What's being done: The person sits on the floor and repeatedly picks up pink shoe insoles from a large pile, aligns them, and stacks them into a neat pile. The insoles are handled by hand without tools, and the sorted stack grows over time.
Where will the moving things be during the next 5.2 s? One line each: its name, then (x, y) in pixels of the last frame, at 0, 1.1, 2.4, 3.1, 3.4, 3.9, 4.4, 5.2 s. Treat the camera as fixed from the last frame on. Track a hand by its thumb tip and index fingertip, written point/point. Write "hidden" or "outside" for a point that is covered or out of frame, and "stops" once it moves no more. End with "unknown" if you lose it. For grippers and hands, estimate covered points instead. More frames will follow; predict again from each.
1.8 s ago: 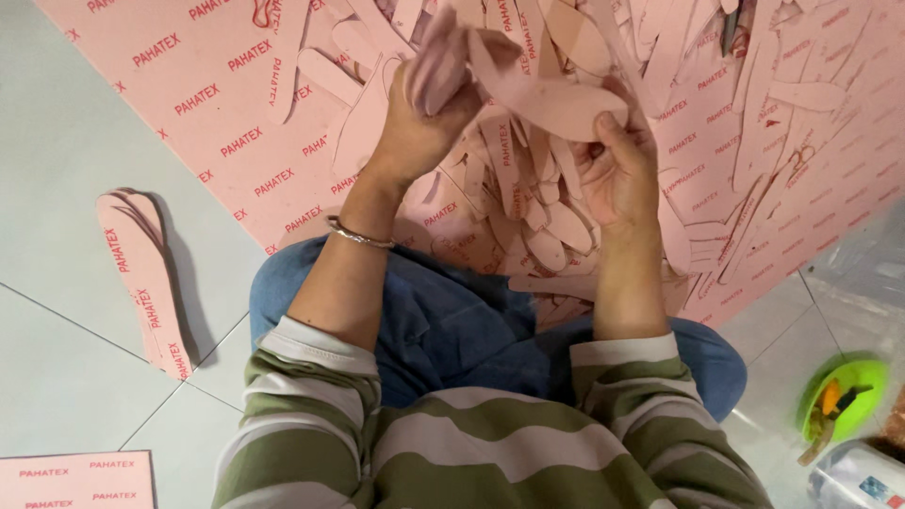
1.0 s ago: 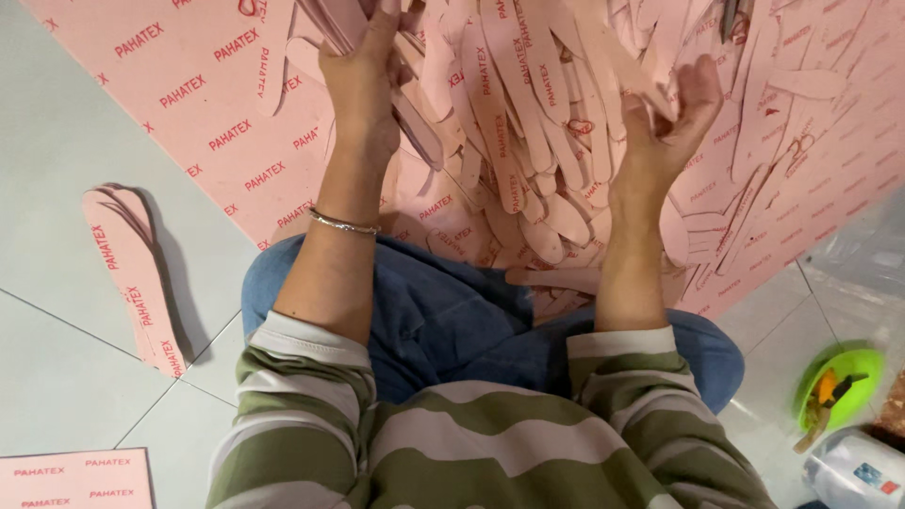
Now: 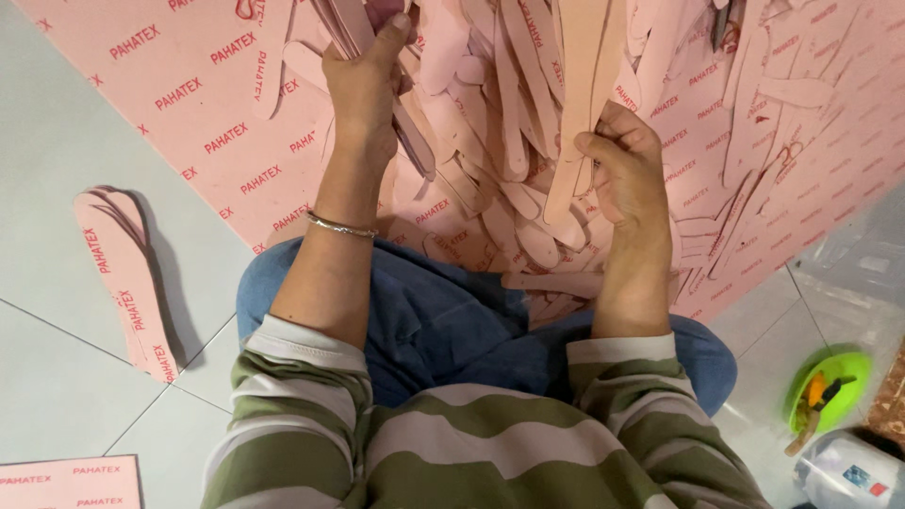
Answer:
stack of pink insoles: (379, 78) (381, 77) (383, 68) (369, 79) (412, 88) (471, 123) (502, 146) (489, 132)
few pink insoles: (584, 85) (569, 48) hidden hidden hidden hidden hidden hidden
pink insole: hidden hidden (504, 64) (497, 36) (524, 77) (480, 102) hidden hidden
pink insole: hidden hidden hidden (555, 85) (583, 107) (646, 155) (557, 146) (527, 132)
left hand: (401, 21)/(398, 17) (409, 23)/(409, 15) (402, 7)/(398, 29) (370, 10)/(370, 22) (427, 31)/(428, 41) (445, 53)/(525, 124) (534, 145)/(541, 178) (528, 138)/(532, 165)
right hand: (584, 140)/(580, 106) (599, 126)/(587, 104) (510, 165)/(553, 102) (577, 135)/(599, 99) (552, 138)/(584, 84) (699, 115)/(685, 95) (554, 136)/(598, 81) (546, 152)/(538, 104)

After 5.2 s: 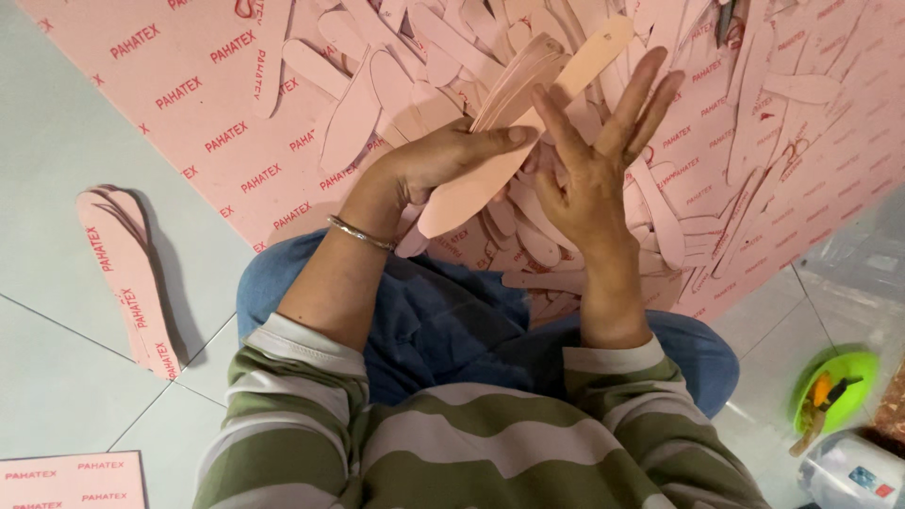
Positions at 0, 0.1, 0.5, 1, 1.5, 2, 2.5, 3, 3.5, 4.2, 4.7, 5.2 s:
stack of pink insoles: (488, 130) (487, 132) (470, 84) (475, 84) (484, 90) (467, 101) (471, 100) (471, 89) (470, 90) (464, 97) (461, 95) (453, 99)
pink insole: (526, 130) (522, 136) (537, 97) (499, 78) (502, 84) (515, 92) (518, 90) (480, 82) hidden hidden hidden hidden
left hand: (527, 136)/(532, 163) (524, 128)/(534, 152) (479, 68)/(518, 93) (496, 88)/(526, 104) (497, 93)/(539, 103) (482, 83)/(515, 77) (492, 91)/(515, 73) (491, 90)/(528, 85) (484, 81)/(540, 79) (496, 88)/(488, 53) (495, 87)/(480, 57) (488, 71)/(446, 33)
right hand: (546, 150)/(537, 102) (546, 138)/(528, 114) (547, 138)/(551, 89) (481, 169)/(506, 103) (490, 163)/(530, 87) (524, 138)/(530, 109) (538, 138)/(553, 89) (477, 169)/(514, 98) (471, 183)/(514, 117) (466, 185)/(480, 139) (465, 186)/(488, 172) (468, 180)/(476, 181)

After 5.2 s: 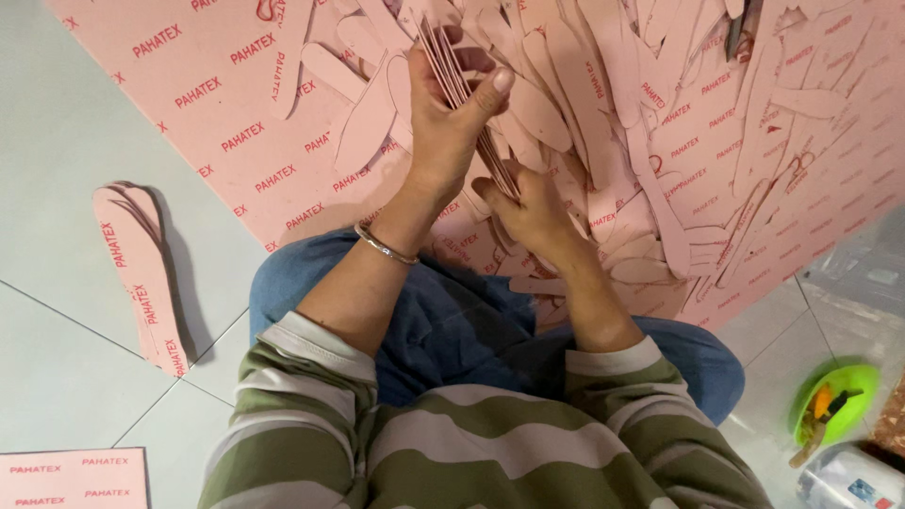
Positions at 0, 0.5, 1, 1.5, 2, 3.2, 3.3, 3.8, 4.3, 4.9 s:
stack of pink insoles: (467, 106) (481, 103) (512, 189) (513, 181) (461, 103) (569, 64) (555, 73) (518, 82) (561, 85) (517, 122)
pink insole: (366, 120) (366, 120) (366, 120) (366, 120) (366, 120) (334, 11) (403, 51) (457, 89) (502, 119) (457, 189)
left hand: (503, 80)/(462, 41) (531, 108)/(501, 80) (558, 176)/(551, 185) (549, 153)/(538, 161) (490, 77)/(471, 62) outside (384, 13)/outside (494, 83)/(524, 73) (505, 118)/(525, 81) (474, 175)/(509, 152)
right hand: (478, 186)/(485, 187) (489, 184)/(493, 179) (581, 145)/(607, 75) (572, 146)/(578, 91) (486, 176)/(498, 175) (557, 130)/(554, 146) (546, 134)/(548, 142) (516, 145)/(542, 119) (543, 143)/(553, 125) (536, 179)/(558, 140)

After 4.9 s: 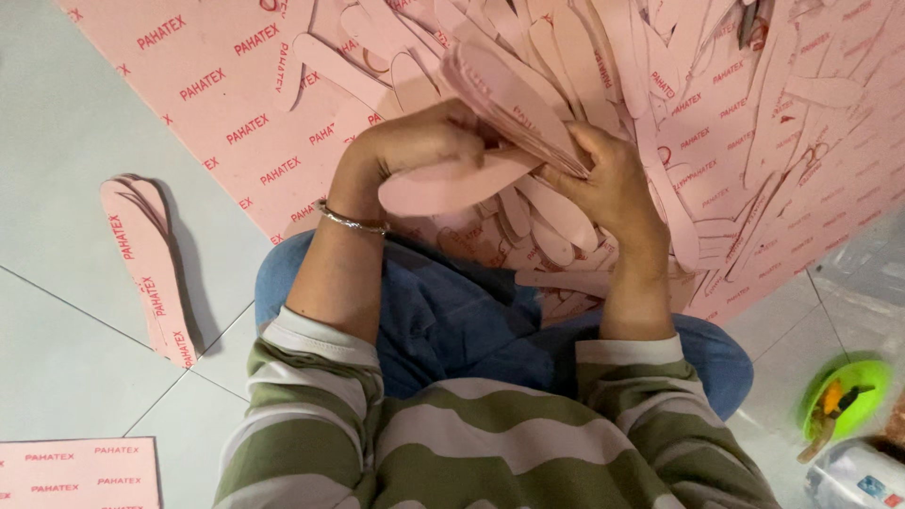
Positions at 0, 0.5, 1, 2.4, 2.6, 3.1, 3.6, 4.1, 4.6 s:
stack of pink insoles: (520, 113) (508, 88) (513, 85) (480, 82) (463, 89) (484, 192) (498, 163) (366, 62) (352, 67)
pink insole: (460, 181) (464, 55) hidden hidden hidden hidden hidden hidden hidden
left hand: (476, 167)/(512, 144) (457, 44)/(513, 27) (528, 109)/(547, 69) (533, 95)/(505, 60) (506, 77)/(491, 73) (520, 196)/(525, 183) (508, 203)/(514, 194) (401, 49)/(393, 40) (375, 33)/(367, 21)
right hand: (540, 170)/(562, 131) (501, 160)/(529, 135) (497, 160)/(532, 112) (494, 166)/(495, 155) (491, 186)/(488, 152) (552, 155)/(548, 93) (547, 141)/(556, 106) (476, 227)/(502, 129) (531, 157)/(546, 120)

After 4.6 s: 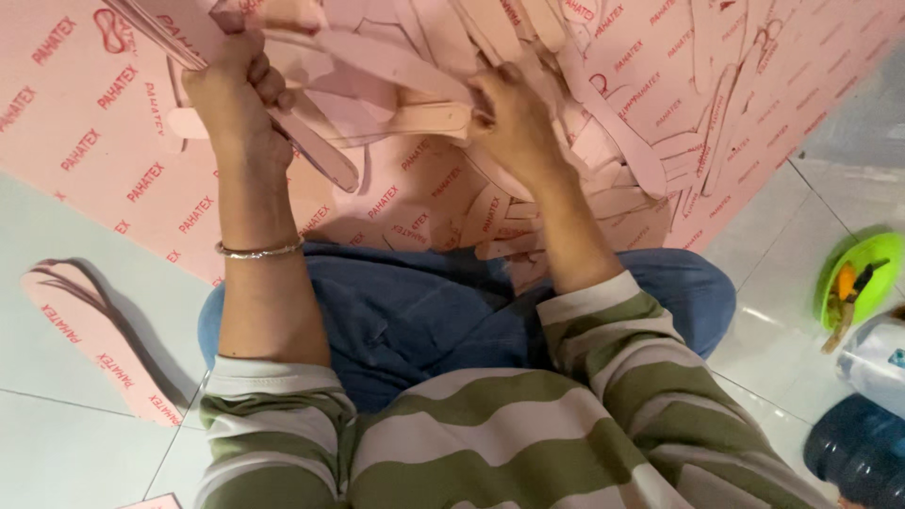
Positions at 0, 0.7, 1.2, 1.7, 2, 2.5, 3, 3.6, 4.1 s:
stack of pink insoles: (240, 82) (213, 83) (248, 79) (252, 77) (254, 77) (252, 78) (253, 80) (248, 81) (246, 77)
pink insole: (617, 134) (617, 134) (617, 134) (639, 138) (699, 145) hidden hidden hidden hidden
left hand: (250, 38)/(238, 28) (188, 23)/(195, 42) (189, 15)/(202, 54) unknown
right hand: (467, 122)/(469, 78) (513, 177)/(509, 104) (506, 224)/(519, 147) (525, 230)/(538, 162) (556, 210)/(555, 151) (594, 92)/outside (498, 233)/(478, 218) (525, 262)/(513, 241) (620, 145)/(642, 69)

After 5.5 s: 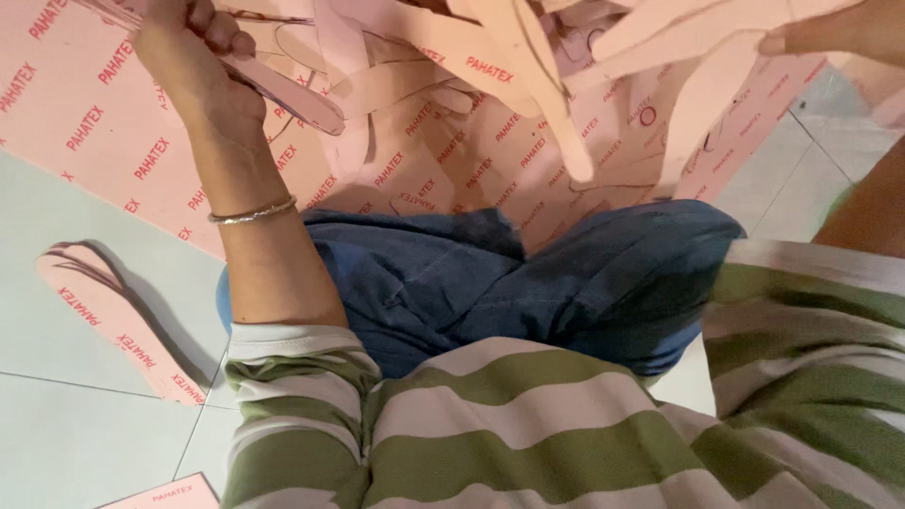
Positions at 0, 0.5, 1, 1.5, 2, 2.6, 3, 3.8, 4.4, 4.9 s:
stack of pink insoles: (212, 49) (191, 41) (182, 44) (183, 29) (365, 34) (428, 76) (433, 70) (415, 71) (420, 72) (414, 64)
small bunch of pink insoles: hidden hidden (706, 73) (713, 29) (488, 48) (479, 64) (517, 38) (472, 61) (499, 53) (516, 37)
pink insole: hidden hidden (627, 178) (626, 149) (478, 175) stops
left hand: outside/(183, 21) outside outside outside (361, 19)/outside (468, 82)/(476, 53) (441, 54)/(468, 32) (456, 68)/(455, 35) (452, 54)/(455, 38) (418, 51)/(453, 36)

